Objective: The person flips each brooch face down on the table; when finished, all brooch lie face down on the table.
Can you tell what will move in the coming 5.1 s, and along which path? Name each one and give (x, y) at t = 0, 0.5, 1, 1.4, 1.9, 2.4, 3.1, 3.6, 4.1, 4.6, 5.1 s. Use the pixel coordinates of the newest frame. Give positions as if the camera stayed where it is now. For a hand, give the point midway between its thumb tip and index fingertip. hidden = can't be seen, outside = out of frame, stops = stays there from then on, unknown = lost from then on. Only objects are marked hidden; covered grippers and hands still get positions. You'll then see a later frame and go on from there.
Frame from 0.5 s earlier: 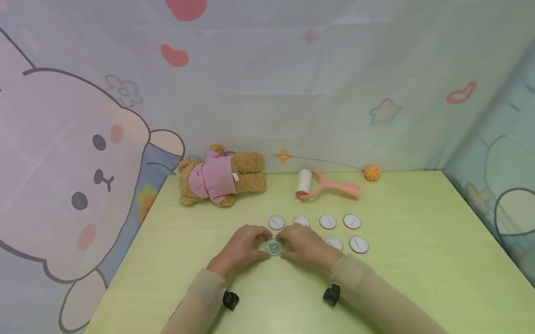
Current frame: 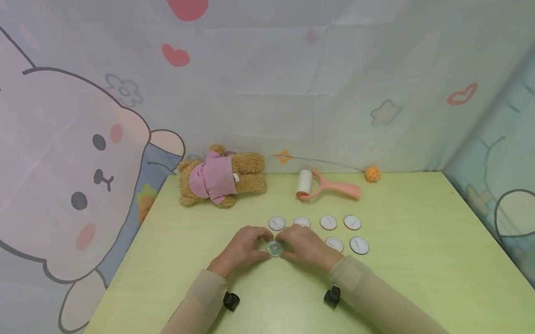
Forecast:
right hand: (276, 243) (276, 242) (276, 241) (276, 241) (278, 240) (279, 236) (279, 233) (278, 236) (279, 237) stops

